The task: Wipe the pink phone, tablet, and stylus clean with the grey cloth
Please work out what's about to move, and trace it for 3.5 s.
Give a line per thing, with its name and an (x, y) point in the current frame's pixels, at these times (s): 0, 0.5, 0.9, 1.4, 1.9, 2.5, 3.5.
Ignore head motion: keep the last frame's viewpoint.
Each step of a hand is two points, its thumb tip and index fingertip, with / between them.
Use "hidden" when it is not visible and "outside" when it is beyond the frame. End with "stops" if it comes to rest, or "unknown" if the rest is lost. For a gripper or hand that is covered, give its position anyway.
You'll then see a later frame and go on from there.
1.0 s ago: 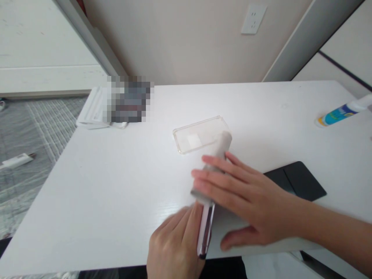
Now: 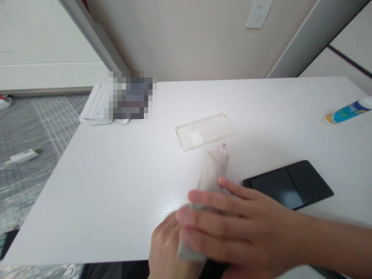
pink phone: hidden hidden hidden (217, 195) (209, 201) (195, 202) (215, 203)
grey cloth: (205, 198) (204, 205) (205, 203) (219, 151) (210, 180) (223, 165) (216, 211)
right hand: (221, 271)/(187, 223) outside/(186, 233) outside/(186, 231) (224, 192)/(206, 157) (219, 214)/(190, 198) (222, 177)/(205, 138) unknown

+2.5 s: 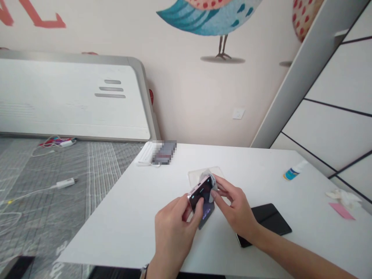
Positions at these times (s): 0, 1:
pink phone: (202, 200) (211, 218)
grey cloth: (213, 186) (209, 196)
left hand: (199, 199)/(191, 220) (210, 221)/(218, 217)
right hand: (213, 193)/(207, 175) (203, 227)/(196, 209)

